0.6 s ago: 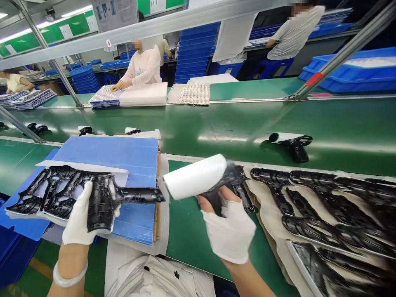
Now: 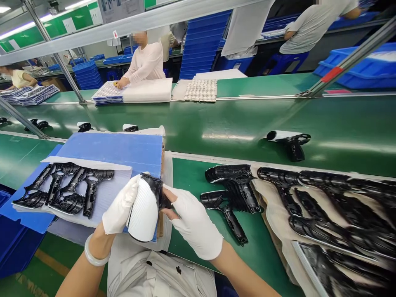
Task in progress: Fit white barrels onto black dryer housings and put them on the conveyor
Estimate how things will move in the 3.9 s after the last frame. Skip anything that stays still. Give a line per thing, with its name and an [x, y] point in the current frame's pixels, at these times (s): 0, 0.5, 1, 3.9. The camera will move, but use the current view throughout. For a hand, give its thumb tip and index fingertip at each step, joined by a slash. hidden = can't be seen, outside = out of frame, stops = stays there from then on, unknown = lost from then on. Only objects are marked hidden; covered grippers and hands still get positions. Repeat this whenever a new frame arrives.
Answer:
white-and-black dryer shell half: [135, 206] [134, 207] [145, 219] [161, 219]
white-and-black dryer shell half: [148, 206] [148, 208] [162, 218] [168, 203]
left hand: [137, 180]/[148, 174] [133, 186]/[145, 173] [173, 242]/[156, 189] [175, 224]/[147, 176]
right hand: [164, 203]/[157, 186] [162, 206]/[158, 199] [154, 207]/[156, 244] [161, 195]/[158, 201]

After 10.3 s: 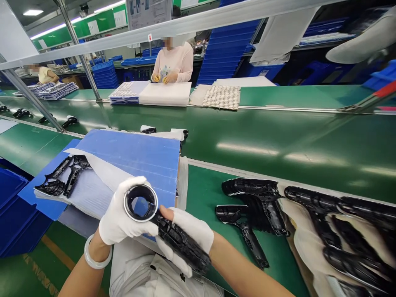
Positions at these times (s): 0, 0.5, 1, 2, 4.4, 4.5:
white-and-black dryer shell half: [147, 223] [160, 208] [160, 209] [164, 210] [163, 212] [160, 213]
white-and-black dryer shell half: [157, 214] [164, 194] [165, 195] [169, 196] [167, 196] [164, 197]
left hand: [158, 229]/[141, 179] [144, 204]/[134, 175] [125, 187]/[137, 172] [134, 184]/[141, 173] [173, 223]/[134, 166] [175, 228]/[137, 169]
right hand: [155, 200]/[154, 238] [175, 221]/[163, 238] [174, 220]/[163, 237] [176, 213]/[164, 235] unknown

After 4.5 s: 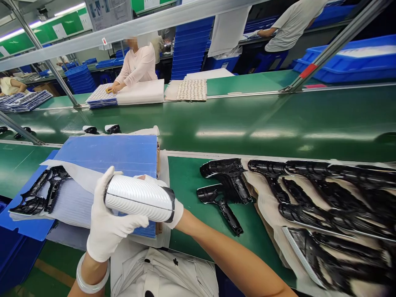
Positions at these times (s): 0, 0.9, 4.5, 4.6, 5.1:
white-and-black dryer shell half: [31, 200] [31, 200] [4, 231] [12, 222] [97, 187]
white-and-black dryer shell half: [56, 180] [56, 180] [39, 174] [60, 183] [108, 192]
left hand: [149, 216]/[112, 169] [118, 192]/[117, 170] outside outside/[1, 215] [101, 191]/[106, 178]
right hand: [134, 175]/[128, 186] [145, 171]/[138, 172] [71, 192]/[68, 190] [100, 183]/[92, 185] [137, 188]/[132, 175]

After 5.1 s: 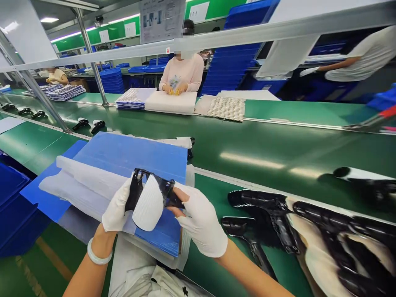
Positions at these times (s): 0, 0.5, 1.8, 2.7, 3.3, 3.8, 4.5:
white-and-black dryer shell half: [135, 190] hidden [185, 214] [178, 216] [186, 219] [179, 222] [174, 210]
white-and-black dryer shell half: [152, 200] [162, 202] [189, 199] [182, 202] [188, 201] [183, 204] [182, 198]
right hand: [170, 200]/[167, 186] [173, 205]/[173, 197] [193, 236]/[179, 241] [167, 237]/[179, 243] unknown

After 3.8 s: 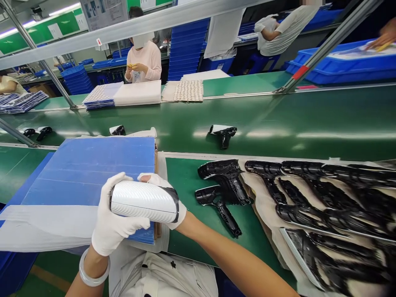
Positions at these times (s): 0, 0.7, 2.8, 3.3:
white-and-black dryer shell half: [142, 210] [140, 201] [164, 134] hidden
white-and-black dryer shell half: [145, 193] [145, 187] [164, 131] hidden
white foam liner sheet: [49, 227] hidden [68, 226] [62, 243]
left hand: [153, 220]/[124, 176] [168, 216]/[112, 167] [67, 233]/[58, 216] [39, 244]/[47, 235]
right hand: [143, 181]/[143, 188] [145, 175]/[139, 173] [162, 137]/[165, 137] [133, 143]/[131, 141]

